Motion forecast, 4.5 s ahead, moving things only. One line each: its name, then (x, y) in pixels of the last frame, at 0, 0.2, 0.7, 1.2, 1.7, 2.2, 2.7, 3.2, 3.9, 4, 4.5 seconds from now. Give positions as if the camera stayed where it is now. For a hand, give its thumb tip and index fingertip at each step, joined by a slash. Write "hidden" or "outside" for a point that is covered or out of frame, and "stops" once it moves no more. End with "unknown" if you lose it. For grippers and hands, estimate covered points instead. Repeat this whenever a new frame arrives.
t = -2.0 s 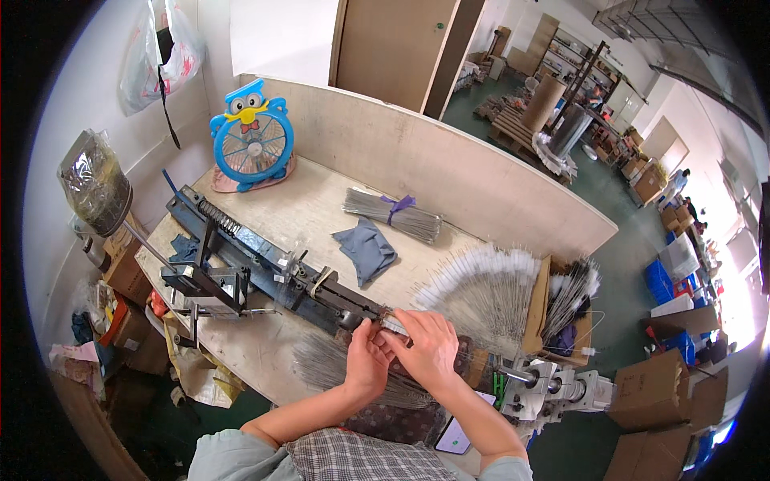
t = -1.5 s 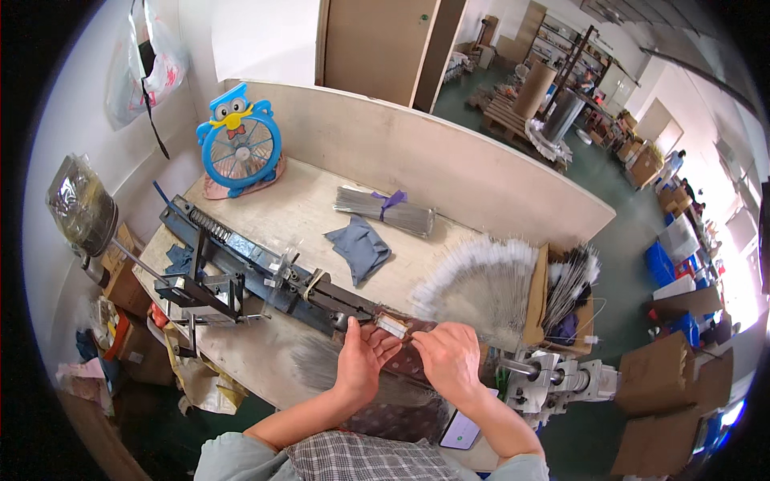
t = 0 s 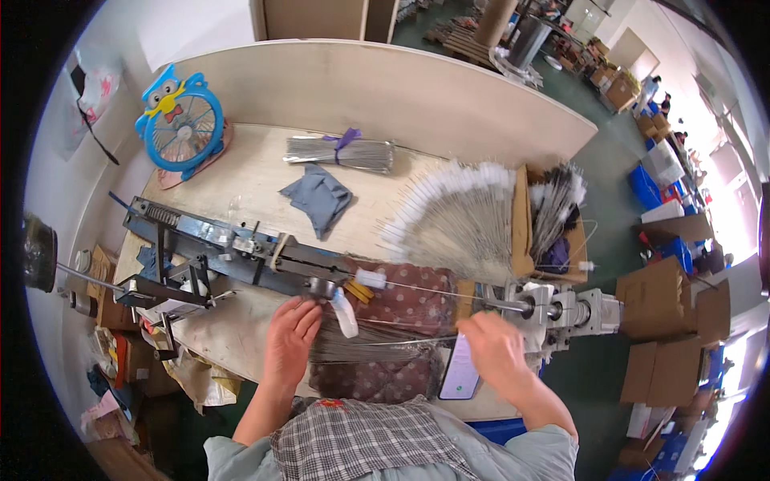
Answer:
white-wrapped machine lever handle: (345, 316) (361, 325) (265, 297) (314, 311) (289, 306) (337, 317) (328, 306) (304, 310) stops
small yellow bristle clip: (359, 291) (359, 291) (359, 291) (359, 291) (359, 291) (359, 291) (350, 285) (361, 313) (399, 282) (407, 288) (386, 275)
folded thin metal wire: (407, 342) (414, 322) (408, 295) (426, 301) (429, 292) (441, 296) (432, 294) hidden hidden hidden hidden
small tuft of white bristles: hidden hidden hidden hidden hidden hidden hidden hidden (372, 285) (385, 282) (351, 274)
left hand: (290, 311)/(296, 304) (349, 300)/(353, 300) (343, 328)/(360, 336) (418, 294)/(433, 297) (302, 303)/(332, 312) (341, 308)/(331, 318) (346, 313)/(336, 311) (215, 306)/(228, 307) (362, 298)/(370, 302) (377, 291)/(385, 296) (349, 285)/(357, 284)
right hand: (467, 340)/(460, 329) (464, 315)/(457, 305) (483, 270)/(480, 266) (470, 308)/(468, 298) (344, 284)/(344, 276) (345, 278)/(346, 271) (362, 302)/(360, 289) (367, 316)/(368, 305) (413, 289)/(413, 275) (418, 293)/(417, 278) (399, 281)/(402, 270)

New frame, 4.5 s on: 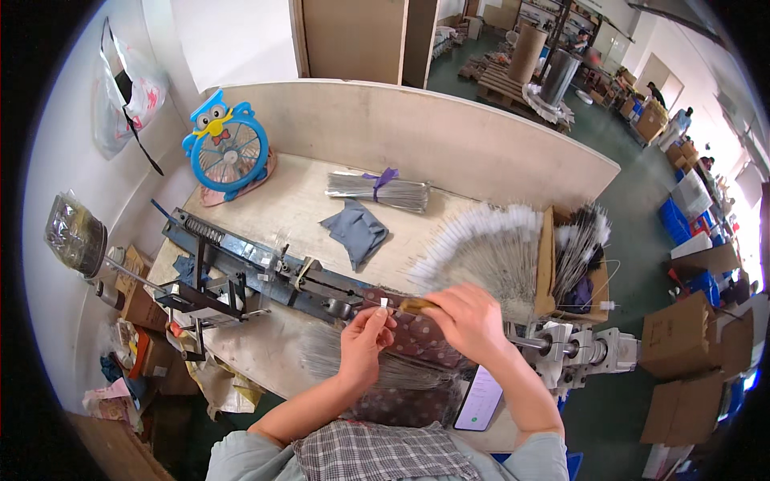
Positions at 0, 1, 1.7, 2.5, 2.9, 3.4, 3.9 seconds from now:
small yellow bristle clip: (415, 305) (394, 308) (386, 306) (388, 304) (386, 303) (387, 303) hidden
left hand: (381, 312)/(388, 313) (369, 307)/(381, 309) (381, 312)/(385, 305) (383, 310)/(387, 304) (379, 311)/(383, 305) (375, 308)/(385, 305) (344, 305)/(383, 308)
right hand: (427, 312)/(430, 302) (392, 314)/(394, 294) (397, 318)/(393, 302) (401, 318)/(400, 302) (398, 318)/(397, 303) (399, 319)/(398, 301) (422, 331)/(422, 319)

